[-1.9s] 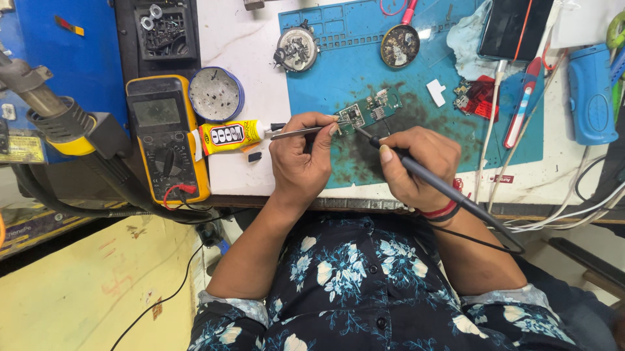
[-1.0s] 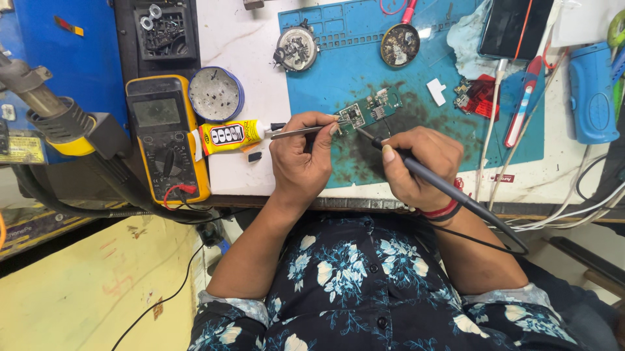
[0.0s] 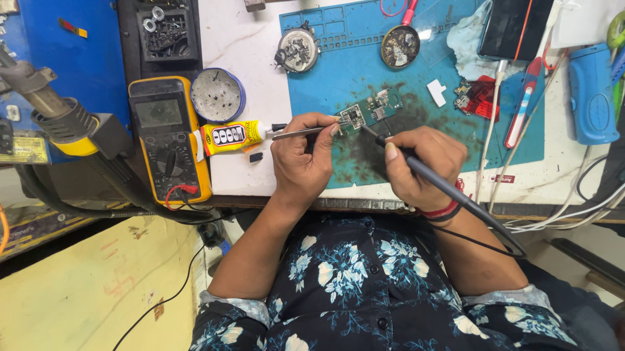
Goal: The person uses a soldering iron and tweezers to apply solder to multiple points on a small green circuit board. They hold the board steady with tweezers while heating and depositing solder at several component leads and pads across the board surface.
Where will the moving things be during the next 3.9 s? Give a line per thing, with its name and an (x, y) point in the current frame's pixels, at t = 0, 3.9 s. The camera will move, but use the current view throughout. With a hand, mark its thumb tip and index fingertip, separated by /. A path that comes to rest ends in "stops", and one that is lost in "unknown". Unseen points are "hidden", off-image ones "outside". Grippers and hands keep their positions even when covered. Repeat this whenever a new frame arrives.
metal tweezers: (306, 132) (359, 58)
left hand: (334, 124)/(331, 119) (344, 140)/(344, 110)

